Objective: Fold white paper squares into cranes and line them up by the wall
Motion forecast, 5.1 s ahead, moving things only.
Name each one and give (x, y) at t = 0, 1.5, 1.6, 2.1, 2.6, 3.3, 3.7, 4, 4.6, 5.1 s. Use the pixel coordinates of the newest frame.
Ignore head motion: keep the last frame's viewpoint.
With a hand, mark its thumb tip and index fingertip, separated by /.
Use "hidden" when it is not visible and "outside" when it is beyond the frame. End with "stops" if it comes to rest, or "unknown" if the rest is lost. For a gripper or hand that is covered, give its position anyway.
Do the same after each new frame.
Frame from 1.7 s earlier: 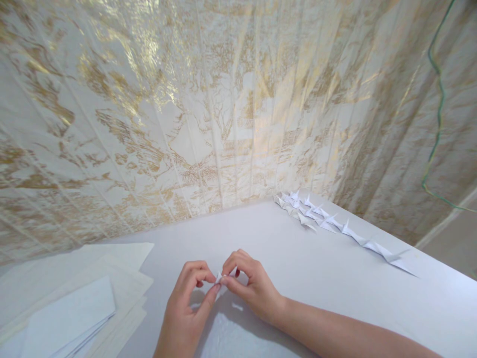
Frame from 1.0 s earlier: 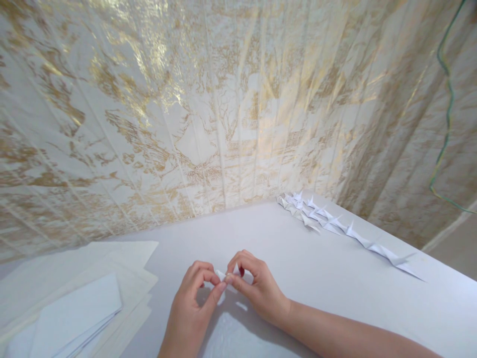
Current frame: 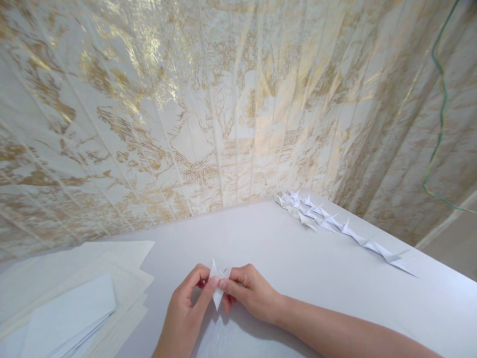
white paper crane: (218, 284) (233, 283) (233, 283) (229, 279) (227, 285) (224, 278) (224, 282) (223, 278) stops
left hand: (217, 278)/(210, 297) (231, 300)/(222, 314) (231, 302)/(222, 314) (225, 290)/(221, 295) (215, 281)/(217, 278) (216, 280)/(217, 282) (217, 281)/(219, 285) (217, 282)/(218, 287) (221, 284)/(222, 296) (219, 278)/(218, 292)
right hand: (219, 281)/(227, 306) (224, 264)/(234, 272) (223, 266)/(233, 274) (225, 263)/(225, 272) (220, 274)/(223, 280) (219, 275)/(223, 282) (219, 274)/(223, 282) (219, 276)/(222, 284) (220, 277)/(221, 282) (224, 279)/(220, 282)

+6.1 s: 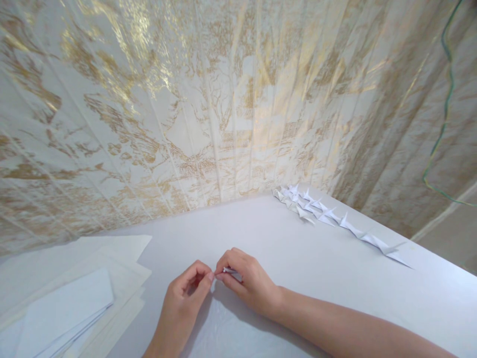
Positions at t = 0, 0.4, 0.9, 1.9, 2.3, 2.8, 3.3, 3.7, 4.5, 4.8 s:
white paper crane: (222, 272) (221, 271) (221, 270) (223, 268) (222, 270) (223, 270) (223, 270) (225, 268) stops
left hand: (213, 273)/(210, 289) (214, 270)/(211, 287) (214, 268)/(212, 285) (216, 268)/(213, 285) (217, 269)/(215, 286) (217, 272)/(216, 284) (217, 270)/(216, 282) (222, 270)/(222, 284) (218, 269)/(219, 285) (218, 271)/(217, 290)
right hand: (218, 275)/(218, 281) (217, 274)/(220, 281) (217, 271)/(219, 279) (217, 269)/(220, 277) (216, 270)/(217, 277) (215, 274)/(218, 281) (216, 272)/(220, 281) (214, 272)/(221, 282) (214, 265)/(219, 278) (214, 269)/(217, 275)

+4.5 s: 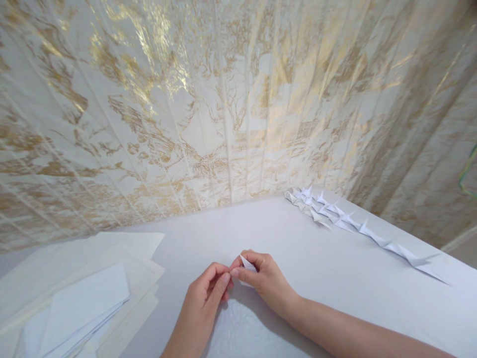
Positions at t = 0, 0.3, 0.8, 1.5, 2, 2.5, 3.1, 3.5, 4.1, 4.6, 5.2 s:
white paper crane: (244, 267) (241, 269) (242, 268) (247, 270) (246, 275) (239, 280) (233, 276) (229, 275) (230, 280) (229, 277) (230, 269)
left hand: (232, 271)/(233, 287) (232, 273)/(231, 293) (235, 281)/(231, 284) (237, 275)/(233, 283) (235, 274)/(232, 292) unknown
right hand: (229, 267)/(232, 280) (229, 271)/(231, 277) (230, 266)/(236, 275) (232, 266)/(238, 276) (235, 265)/(235, 275) (232, 266)/(241, 279) (233, 258)/(239, 269) (236, 267)/(238, 260) (231, 268)/(242, 275) (232, 268)/(237, 250) (231, 268)/(236, 273)

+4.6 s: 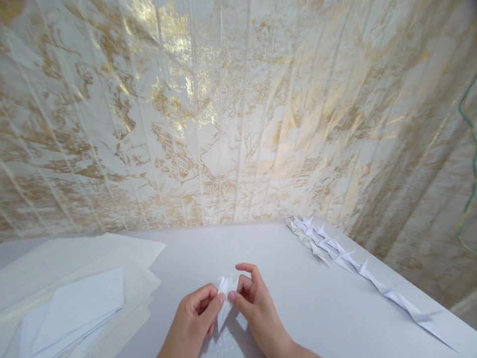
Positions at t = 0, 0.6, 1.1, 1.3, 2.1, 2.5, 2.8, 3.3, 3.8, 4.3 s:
white paper crane: (224, 299) (227, 291) (226, 289) (226, 288) (226, 303) (223, 300) (224, 301) (224, 302) (227, 303) (229, 303)
left hand: (227, 290)/(213, 317) (227, 291)/(224, 307) (223, 289)/(215, 300) (222, 290)/(212, 284) (233, 304)/(228, 285) (227, 294)/(223, 284) (225, 292)/(222, 288) (226, 293)/(222, 289) (224, 293)/(223, 289) (224, 290)/(220, 286)
right hand: (229, 290)/(236, 272) (229, 290)/(232, 297) (226, 296)/(236, 299) (225, 298)/(232, 283) (225, 295)/(236, 307) (226, 296)/(229, 295) (228, 291)/(231, 299) (224, 294)/(232, 303) (234, 281)/(233, 301) (234, 282)/(240, 301)

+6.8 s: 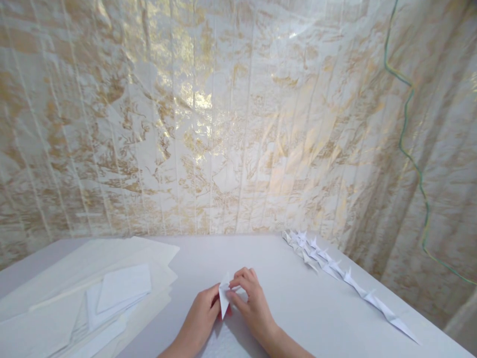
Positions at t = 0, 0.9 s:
white paper crane: (224, 294) (343, 279)
right hand: (229, 292)/(228, 296) (342, 275)/(341, 283)

